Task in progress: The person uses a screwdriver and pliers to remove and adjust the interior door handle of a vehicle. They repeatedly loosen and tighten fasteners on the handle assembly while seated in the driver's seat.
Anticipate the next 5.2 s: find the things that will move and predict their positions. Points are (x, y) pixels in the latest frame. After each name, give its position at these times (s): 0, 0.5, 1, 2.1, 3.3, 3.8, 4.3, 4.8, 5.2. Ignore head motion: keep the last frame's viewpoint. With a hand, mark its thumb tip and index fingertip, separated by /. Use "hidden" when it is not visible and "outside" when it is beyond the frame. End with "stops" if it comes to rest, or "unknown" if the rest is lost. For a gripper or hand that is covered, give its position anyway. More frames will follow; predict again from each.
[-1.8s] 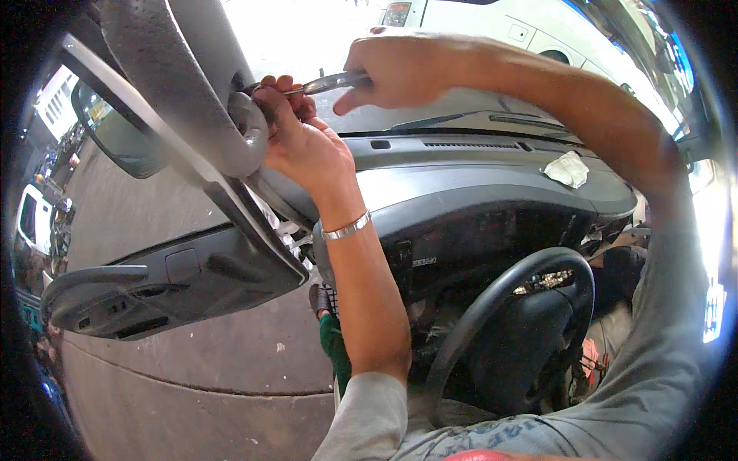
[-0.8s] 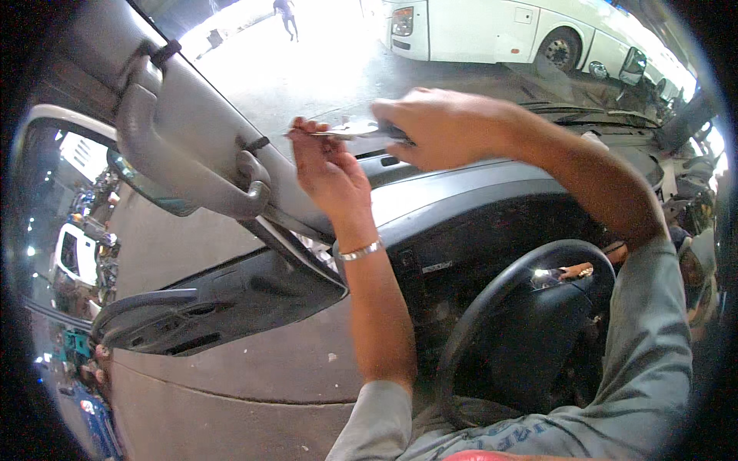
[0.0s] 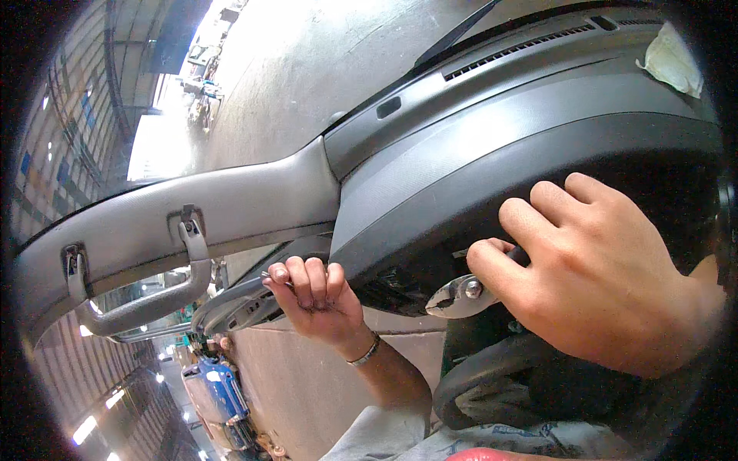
metal pliers with black grips: (479, 289) (324, 242) (383, 325) (389, 323) (59, 240) (69, 229) (68, 241) (64, 224) (62, 210)
thin L-shaped hex key: (277, 278) (265, 332) (303, 325) (319, 321) hidden hidden hidden hidden hidden
left hand: (258, 286)/(280, 284) (245, 346)/(244, 323) (164, 345)/(146, 323) (127, 318)/(166, 273) (134, 311)/(168, 264) (133, 321)/(167, 274) (134, 322)/(166, 275) (130, 311)/(138, 283) (113, 232)/(107, 212)
right hand: (522, 278)/(523, 262) (321, 345)/(327, 287) (396, 337)/(364, 321) (420, 325)/(379, 313) (69, 241)/(64, 233) (88, 216)/(79, 201) (89, 224)/(76, 208) (97, 233)/(87, 208) (90, 231)/(87, 202)

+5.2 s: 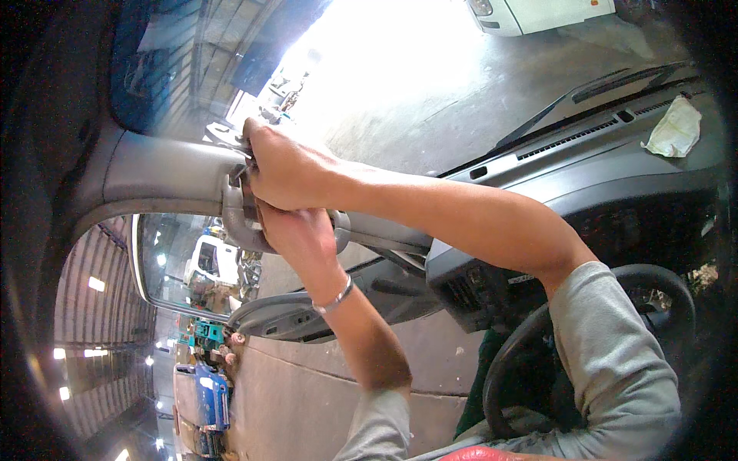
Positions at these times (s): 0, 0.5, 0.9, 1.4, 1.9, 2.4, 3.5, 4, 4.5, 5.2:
metal pliers with black grips: (234, 139) (230, 143) (227, 146) (298, 87) (322, 112) (311, 110) (302, 112) (301, 115) (302, 116) (301, 126)
left hand: (274, 182)/(260, 168) (251, 184)/(257, 154) (243, 176)/(248, 151) (248, 164)/(254, 159) (242, 167)/(248, 161) (244, 165)/(245, 160) stops
right hand: (258, 169)/(261, 148) (247, 181)/(245, 153) (253, 170)/(261, 128) (327, 107)/(326, 79) (366, 128)/(335, 68) (331, 122)/(343, 101) (334, 121)/(325, 95) (341, 118)/(346, 96) (334, 127)/(339, 102) (332, 139)/(333, 113)

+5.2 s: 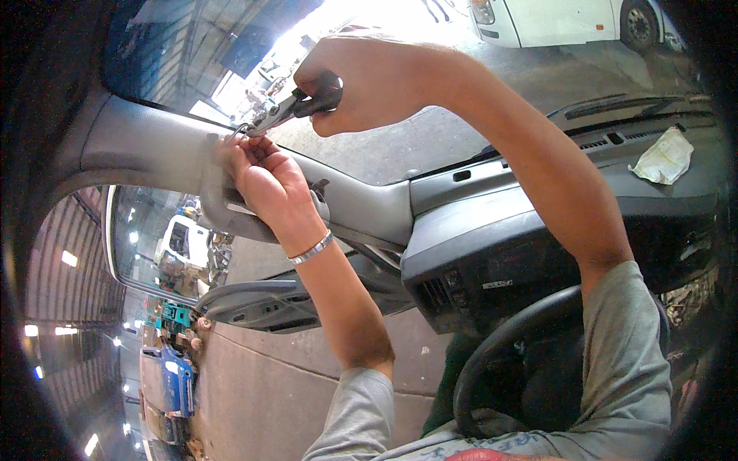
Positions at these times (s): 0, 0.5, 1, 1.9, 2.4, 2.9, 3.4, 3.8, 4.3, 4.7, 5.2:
metal pliers with black grips: (293, 107) (283, 106) (267, 112) (281, 107) (275, 108) (271, 107) (286, 98) (391, 98) (414, 193) (325, 98) (308, 89)
thin L-shaped hex key: (239, 130) (234, 135) (232, 138) (235, 136) (234, 136) (238, 136) (255, 118) (256, 119) (246, 130) (252, 122) (242, 124)
left hand: (226, 144)/(226, 140) (227, 143)/(228, 135) (237, 145)/(235, 142) (238, 140)/(232, 136) (237, 139)/(230, 133) (241, 139)/(236, 132) (240, 135)/(235, 128) (238, 138)/(236, 130) (249, 145)/(245, 141) (239, 140)/(233, 134) (239, 134)/(232, 129)
right hand: (324, 124)/(327, 98) (306, 121)/(318, 96) (302, 123)/(304, 102) (304, 112)/(309, 90) (297, 113)/(308, 96) (294, 105)/(251, 86) (338, 102)/(293, 81) (365, 101)/(385, 103) (429, 216)/(435, 208) (368, 115)/(367, 97) (353, 95)/(344, 80)

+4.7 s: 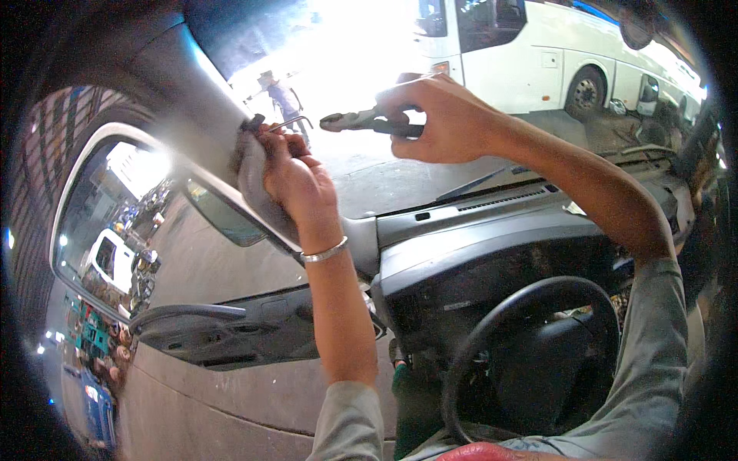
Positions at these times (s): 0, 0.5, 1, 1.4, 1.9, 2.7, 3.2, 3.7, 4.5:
metal pliers with black grips: (371, 120) (369, 108) (359, 108) (343, 108) (352, 106) (353, 107) (345, 106) (348, 97) (365, 105)
left hand: (271, 134)/(268, 126) (280, 127)/(275, 119) (277, 125)/(275, 119) (278, 123)/(273, 115) (283, 122)/(274, 115) (282, 120)/(272, 113) (281, 123)/(271, 113) (283, 120)/(285, 111) (279, 124)/(279, 112)
right hand: (402, 142)/(404, 129) (403, 123)/(400, 110) (385, 115)/(383, 108) (360, 121)/(355, 97) (365, 114)/(369, 92) (363, 126)/(370, 111) (360, 114)/(374, 101) (372, 108)/(349, 84) (379, 128)/(377, 120)

